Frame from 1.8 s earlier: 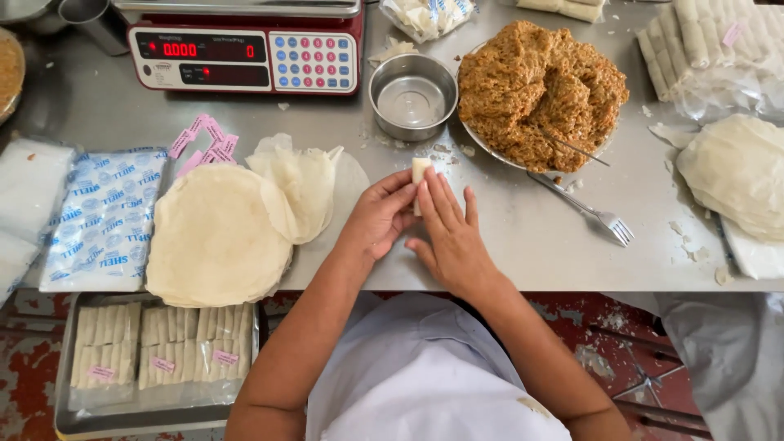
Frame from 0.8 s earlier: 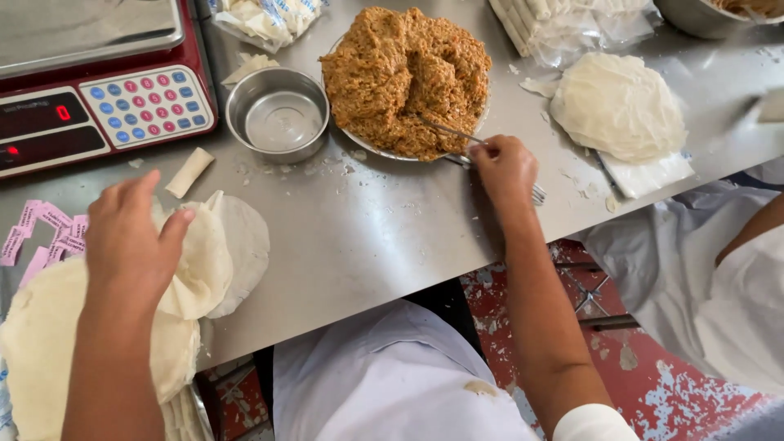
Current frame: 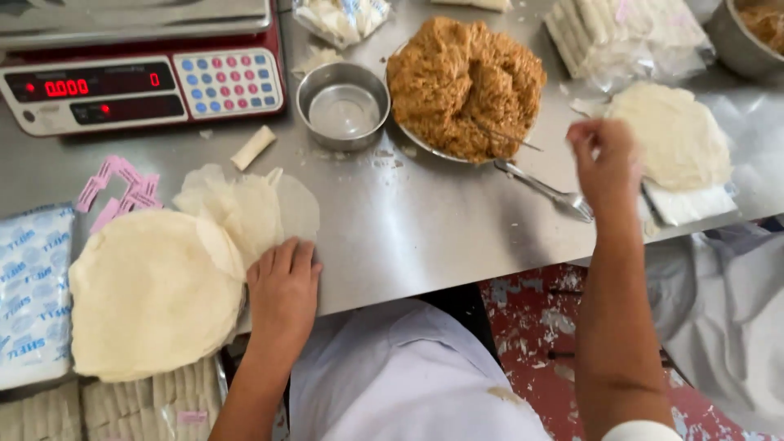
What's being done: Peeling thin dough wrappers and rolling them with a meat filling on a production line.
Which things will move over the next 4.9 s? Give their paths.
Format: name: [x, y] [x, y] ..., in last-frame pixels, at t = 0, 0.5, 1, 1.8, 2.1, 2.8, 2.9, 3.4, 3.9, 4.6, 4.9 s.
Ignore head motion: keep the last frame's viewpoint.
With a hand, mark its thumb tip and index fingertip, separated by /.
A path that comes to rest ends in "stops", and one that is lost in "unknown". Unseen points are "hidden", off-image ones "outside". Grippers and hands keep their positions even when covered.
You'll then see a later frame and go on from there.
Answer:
metal fork: [549, 191] [549, 191] [536, 244] [419, 251] [394, 238] [412, 238] [436, 230] [522, 187] [553, 189] stops
thin dough wrapper / spring roll: hidden hidden hidden hidden hidden hidden hidden hidden [240, 219] [369, 259] [383, 260]
left hand: [317, 270]/[310, 246] [321, 261]/[312, 240] [514, 278]/[536, 255] [395, 272]/[406, 255] [367, 257]/[380, 244] [407, 275]/[406, 253] [442, 269]/[435, 248] [409, 256]/[414, 237] [219, 237]/[213, 235] [336, 278]/[337, 246] [354, 260]/[368, 229]
right hand: [579, 136]/[572, 136] [522, 177]/[522, 162] [548, 159]/[561, 130] [559, 119]/[563, 117] [542, 108]/[523, 77] [543, 186]/[536, 167] [524, 203]/[511, 188] [518, 211]/[513, 198] [425, 230]/[419, 178] [403, 208]/[396, 181] [407, 257]/[395, 197]

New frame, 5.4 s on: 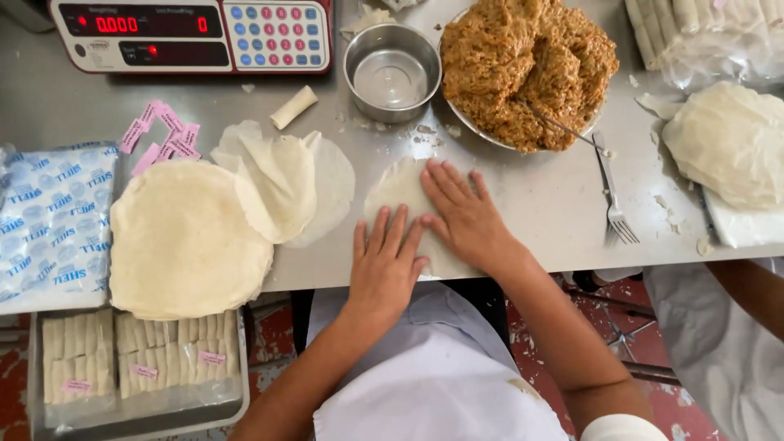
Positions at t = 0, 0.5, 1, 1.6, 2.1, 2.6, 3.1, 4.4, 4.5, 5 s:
metal fork with filling on its tines: [568, 130] [568, 130] [568, 130] [602, 137] [630, 142] [589, 96] [570, 106] [552, 117] [575, 122] [575, 122]
thin dough wrapper / spring roll: [416, 214] [423, 213] [423, 213] [423, 213] [423, 213] [423, 213] [423, 213] [433, 198] [437, 195] [424, 212]
left hand: [424, 257]/[420, 220] [423, 262]/[407, 219] [392, 222]/[383, 192] [436, 251]/[429, 255] [410, 252]/[430, 237] [415, 249]/[418, 244] [417, 250]/[420, 243] [399, 208]/[407, 213] [414, 188]/[418, 187] [404, 238]/[411, 217]
right hand: [420, 217]/[423, 175] [377, 101]/[406, 117] [418, 203]/[428, 165] [626, 114]/[615, 98] [662, 169]/[647, 155] [608, 107]/[597, 102] [587, 111]/[580, 112] [550, 124]/[549, 114] [531, 149]/[508, 135] [446, 236]/[448, 230]

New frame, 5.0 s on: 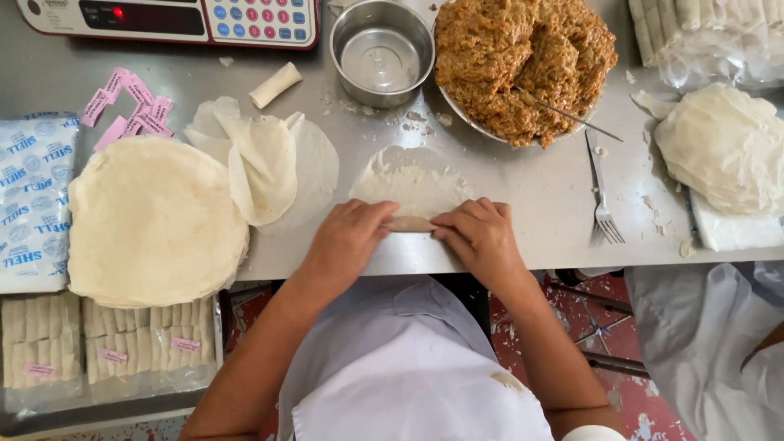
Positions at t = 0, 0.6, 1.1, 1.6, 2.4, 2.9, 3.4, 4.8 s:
thin dough wrapper / spring roll: [412, 202] [419, 189] [396, 188] [414, 180] [415, 176] [415, 170] [418, 157] [308, 70]
left hand: [389, 228]/[397, 207] [415, 216]/[421, 210] [358, 216]/[352, 217] [413, 197]/[415, 201] [399, 189]/[405, 186] [397, 176]/[399, 172] [397, 153]/[400, 156] [311, 82]/[308, 60]
right hand: [432, 228]/[435, 222] [460, 213]/[469, 209] [424, 218]/[414, 210] [424, 209]/[423, 206] [418, 192]/[420, 179] [427, 174]/[427, 170] [432, 153]/[436, 152] [360, 216]/[369, 166]

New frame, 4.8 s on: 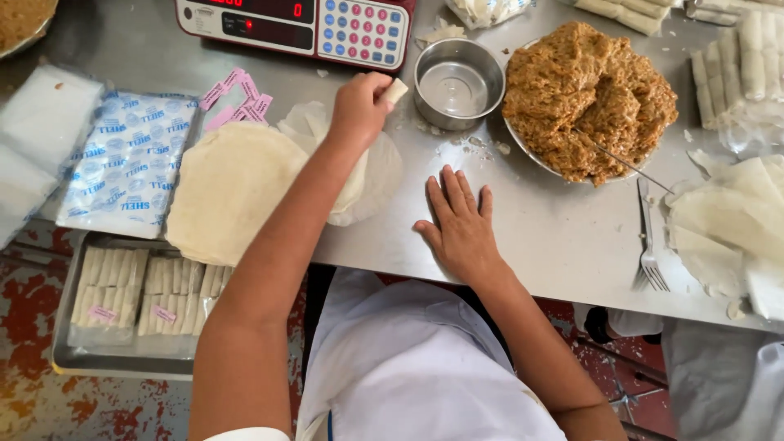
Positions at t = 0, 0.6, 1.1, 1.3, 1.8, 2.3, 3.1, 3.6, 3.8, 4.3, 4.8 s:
metal fork with filling on its tines: [625, 163] [625, 163] [625, 163] [625, 163] [625, 163] [625, 163] [625, 163] [625, 163] [629, 163] [637, 162] [676, 148]
thin dough wrapper / spring roll: [392, 93] [379, 109] stops
thin dough wrapper / spring roll: [343, 178] [338, 150] [428, 245] [434, 257] [439, 247] [459, 206] [461, 212] [456, 211] [454, 207] [466, 215] [466, 215]
left hand: [391, 104]/[392, 85] [322, 136]/[315, 134] [430, 181]/[433, 168] [415, 212]/[409, 172] [406, 219]/[420, 218] [483, 170]/[457, 177] [464, 266]/[465, 267] [468, 267]/[479, 256] [469, 269]/[478, 261] [463, 279]/[475, 259] [461, 273]/[475, 259]
right hand: [416, 223]/[431, 181] [416, 223]/[433, 187] [472, 195]/[475, 165] [486, 199]/[486, 186] [388, 278]/[394, 272] [497, 207]/[493, 165] [439, 119]/[451, 105] [483, 223]/[499, 182] [465, 228]/[471, 186] [617, 172]/[631, 148] [701, 164]/[689, 151]

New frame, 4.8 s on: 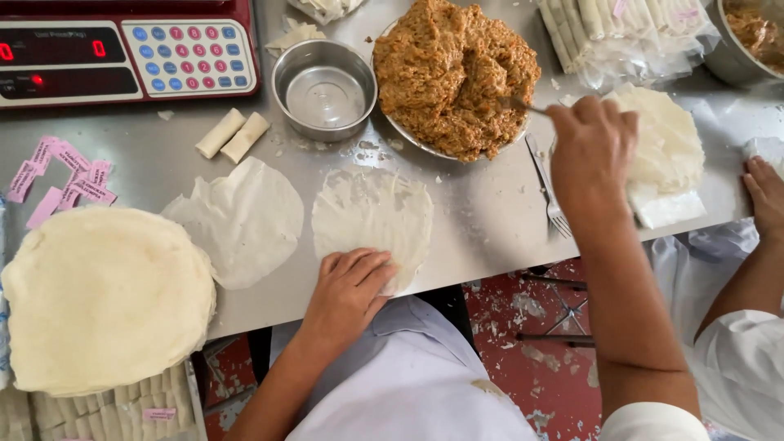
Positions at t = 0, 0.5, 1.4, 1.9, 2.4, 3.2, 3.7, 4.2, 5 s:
metal fork with filling on its tines: [539, 110] [501, 138] [412, 236] [492, 128] [509, 138] stops
thin dough wrapper / spring roll: [372, 227] [372, 227] [372, 227] [369, 224] [367, 206] [365, 208] [357, 207] [362, 200] [365, 202]
left hand: [385, 288]/[393, 271] [383, 287]/[381, 251] [381, 293]/[371, 216] [365, 268]/[365, 281] [370, 245]/[375, 225] [373, 237]/[378, 228] [354, 247]/[355, 227] [368, 236]/[369, 227] [373, 245]/[376, 220]
right hand: [564, 118]/[552, 107] [525, 147]/[513, 137] [444, 235]/[422, 231] [520, 142]/[506, 128] [375, 250]/[376, 232] [405, 241]/[398, 228] [387, 231]/[379, 212] [376, 237]/[368, 233] [373, 180]/[348, 169]

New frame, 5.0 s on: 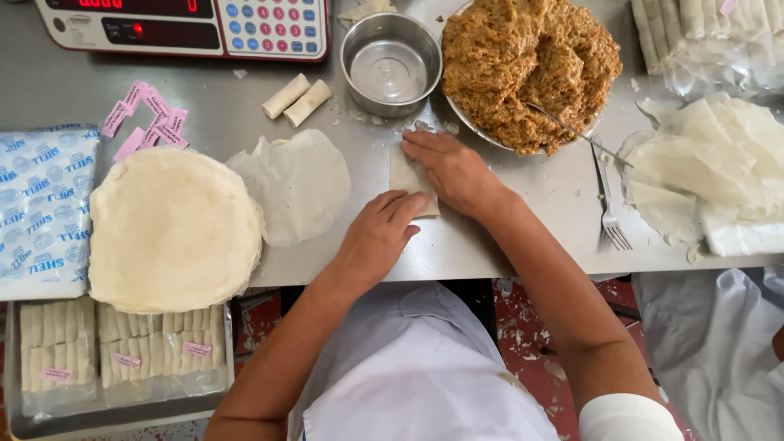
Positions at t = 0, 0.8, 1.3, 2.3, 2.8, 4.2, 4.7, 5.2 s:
thin dough wrapper / spring roll: [414, 181] [413, 178] [409, 177] [409, 162] [415, 152] [288, 93] stops
thin translucent dough wrapper: [293, 187] [293, 187] [293, 187] [293, 187] [293, 187] [352, 208] [383, 228] [383, 228]
left hand: [416, 225]/[423, 200] [406, 192]/[409, 196] [402, 175]/[405, 182] [393, 155]/[393, 161] [400, 143]/[401, 150] [387, 230]/[387, 228] [344, 196]/[335, 159] [347, 225]/[334, 193]
right hand: [426, 159]/[403, 145] [427, 181]/[427, 177] [423, 187]/[426, 179] [425, 161]/[430, 156] [421, 157]/[426, 149] [384, 249]/[373, 212] [449, 168]/[452, 137] [412, 213]/[434, 172]

